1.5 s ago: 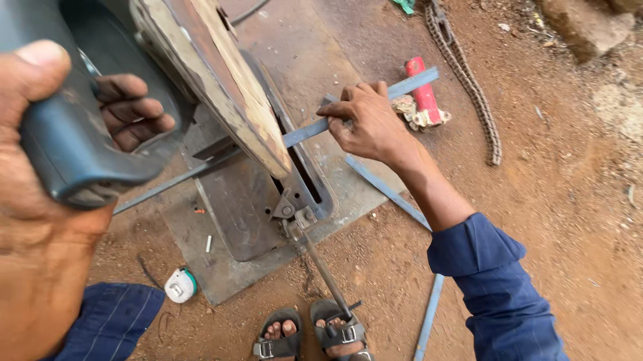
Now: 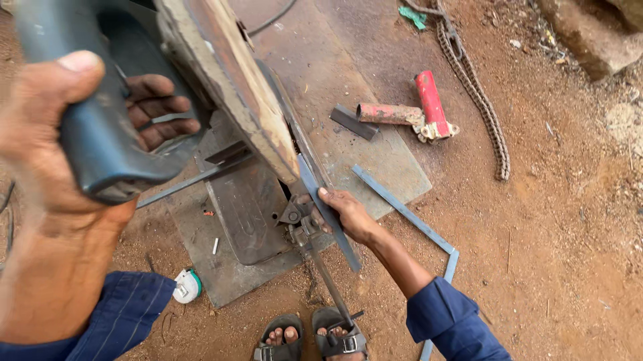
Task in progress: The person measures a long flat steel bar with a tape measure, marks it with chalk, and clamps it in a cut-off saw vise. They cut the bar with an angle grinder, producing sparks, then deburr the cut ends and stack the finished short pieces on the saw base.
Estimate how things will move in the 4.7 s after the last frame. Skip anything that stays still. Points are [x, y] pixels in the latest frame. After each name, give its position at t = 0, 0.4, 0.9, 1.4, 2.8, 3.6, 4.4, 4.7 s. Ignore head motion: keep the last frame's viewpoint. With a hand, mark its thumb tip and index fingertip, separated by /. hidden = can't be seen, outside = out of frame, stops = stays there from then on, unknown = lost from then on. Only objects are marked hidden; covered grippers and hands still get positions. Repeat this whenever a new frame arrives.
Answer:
cut-off saw head with red disc: [181, 85] [179, 87] [205, 102] [159, 90] stops
short flat steel strip: [329, 213] [319, 178] [374, 202] [398, 196] [238, 208] [273, 209] [279, 206] [274, 211]
short flat steel strip: [404, 210] [404, 210] [404, 210] [379, 212] [218, 219] [205, 231] [246, 227] [240, 232]
white and green tape measure: [187, 287] [187, 287] [187, 287] [187, 287] [187, 287] [187, 287] [190, 282] [154, 313]
small white chalk stick: [215, 246] [215, 246] [215, 246] [215, 246] [208, 303] [202, 295] [195, 261] [159, 297]
left hand: [73, 80]/[138, 68] [88, 77]/[138, 47] [103, 85]/[165, 75] [149, 172]/[148, 183] [212, 310]/[210, 310] [209, 284]/[215, 277] [229, 284]/[202, 266] [200, 312]/[170, 295]
right hand: [321, 191]/[309, 206] [325, 195]/[322, 176] [378, 212]/[374, 199] [390, 219]/[405, 197] [236, 212]/[228, 213] [245, 209]/[236, 202] [285, 213]/[272, 206] [278, 224]/[264, 216]

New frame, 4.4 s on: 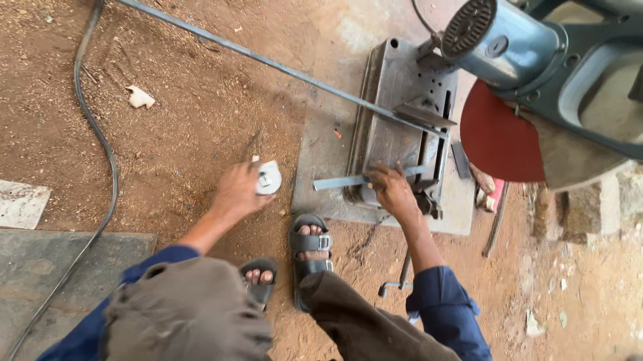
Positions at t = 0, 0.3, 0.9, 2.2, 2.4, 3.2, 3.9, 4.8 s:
short flat steel strip: [370, 178] [368, 179] [345, 164] [300, 151] [296, 153] [288, 149] [339, 157] [338, 157]
short flat steel strip: [370, 179] [368, 180] [346, 164] [318, 149] [348, 163] [394, 159] stops
white and green tape measure: [267, 178] [222, 180] [207, 192] [144, 191] [186, 188] [190, 205] [344, 175] [273, 149]
small white chalk stick: [255, 159] [203, 164] [189, 177] [112, 182] [165, 176] [260, 175] [331, 174] [342, 174]
left hand: [273, 201]/[255, 167] [236, 206]/[209, 169] [212, 215]/[189, 181] [172, 211]/[120, 185] [207, 214]/[169, 180] [183, 229]/[181, 203] [336, 195]/[335, 179] [273, 155]/[266, 153]
right hand: [372, 187]/[365, 174] [363, 190]/[356, 176] [328, 165]/[325, 154] [318, 141]/[323, 142] [346, 162]/[349, 161] [301, 148]/[291, 142] [348, 176]/[337, 168] [327, 160]/[323, 159]

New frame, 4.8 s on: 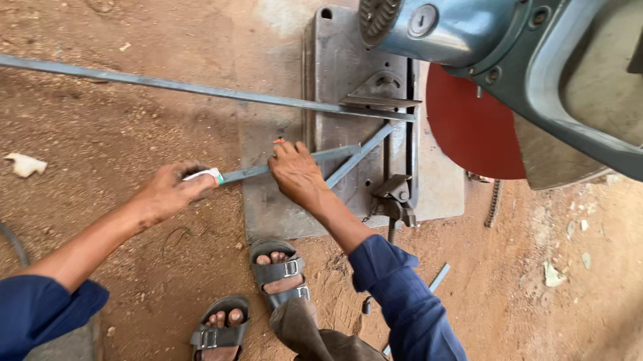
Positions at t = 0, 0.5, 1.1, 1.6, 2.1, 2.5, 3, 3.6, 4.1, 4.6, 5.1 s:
short flat steel strip: [291, 163] [329, 153] stops
white and green tape measure: [204, 179] [271, 187] [209, 147] [232, 152] [245, 154] [255, 151] hidden hidden hidden hidden hidden
small white chalk stick: [297, 185] [305, 184] hidden hidden hidden [328, 150] [349, 152] [355, 152] [340, 148] [307, 156] [308, 152]
left hand: [213, 180]/[211, 174] [278, 207]/[276, 145] [224, 158]/[226, 148] [241, 157]/[234, 151] [248, 161]/[244, 159] [263, 156]/[253, 148] [272, 162]/[261, 149] [271, 153]/[263, 145] [265, 156]/[263, 147] [267, 155]/[265, 145] [270, 154]/[267, 152]
right hand: [282, 167]/[279, 166] [298, 190]/[299, 180] [385, 162]/[382, 163] [405, 151]/[409, 152] [377, 145]/[377, 136] [322, 153]/[320, 146] [343, 153]/[344, 148] [351, 151]/[352, 146] [336, 151]/[337, 145] [306, 156]/[307, 149] [307, 154]/[309, 150]

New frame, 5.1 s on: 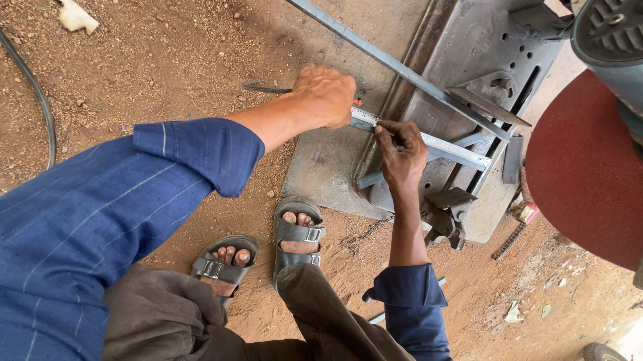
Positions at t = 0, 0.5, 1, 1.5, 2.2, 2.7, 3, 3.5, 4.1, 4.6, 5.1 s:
short flat steel strip: [414, 142] [414, 142] [414, 142] [414, 142] [413, 142] [412, 138] [339, 122] [285, 62] stops
short flat steel strip: [424, 157] [424, 157] [424, 157] [424, 157] [424, 157] [424, 157] [424, 157] [424, 157] [417, 128] [412, 117] [412, 117]
short flat steel strip: [380, 318] [380, 318] [380, 318] [380, 318] [380, 318] [380, 318] [380, 318] [402, 306] [389, 306] [426, 251] [392, 145]
white and green tape measure: hidden hidden hidden hidden hidden hidden hidden hidden hidden [227, 73] [195, 126]
small white chalk stick: [379, 126] [377, 128] [378, 130] [376, 125] [377, 127] [410, 122] [317, 110] [408, 314] [426, 286] [448, 253] [413, 135]
left hand: [338, 110]/[334, 106] [341, 115]/[342, 99] [346, 116]/[342, 98] [349, 87]/[335, 47] [283, 105]/[282, 58] [244, 100]/[236, 76] [187, 83]/[182, 50] [313, 133]/[310, 110] [352, 108]/[347, 85] [255, 84]/[252, 66] [246, 135]/[256, 94]
right hand: [377, 129]/[380, 124] [377, 132]/[380, 129] [381, 132]/[382, 129] [381, 128]/[383, 122] [382, 129]/[382, 125] [398, 143]/[402, 126] [334, 133]/[320, 116] [406, 297]/[414, 298] [381, 302]/[383, 305] [435, 268]/[438, 259] [414, 157]/[408, 138]

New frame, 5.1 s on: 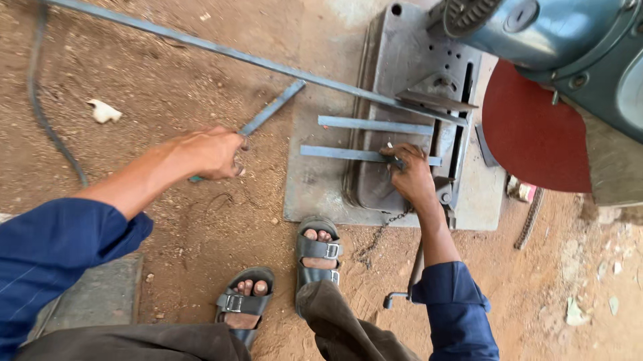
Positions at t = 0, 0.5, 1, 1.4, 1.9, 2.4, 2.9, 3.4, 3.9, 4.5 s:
white and green tape measure: [201, 176] [309, 192] [277, 143] [275, 147] [283, 145] [284, 145] hidden hidden hidden hidden
small white chalk stick: [390, 146] [419, 155] [446, 162] [435, 171] [407, 166] [375, 162] [339, 156] [337, 154] stops
left hand: [244, 175]/[247, 142] [321, 209]/[332, 152] [276, 150]/[273, 148] [278, 154]/[271, 154] [281, 155]/[272, 151] [287, 152]/[275, 146] [291, 150]/[285, 148] [295, 150]/[294, 145] [300, 152]/[296, 142] [301, 153]/[297, 141]
right hand: [397, 165]/[385, 150] [363, 203]/[367, 194] [445, 162]/[447, 158] [436, 172]/[439, 173] [459, 176]/[456, 171] [465, 171]/[473, 161] [346, 162]/[348, 153] [340, 157]/[341, 151] stops

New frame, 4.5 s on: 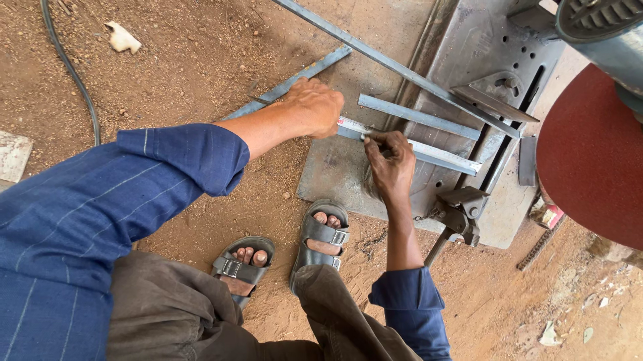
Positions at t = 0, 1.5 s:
left hand: [329, 127]/[328, 113] [332, 141]/[316, 131]

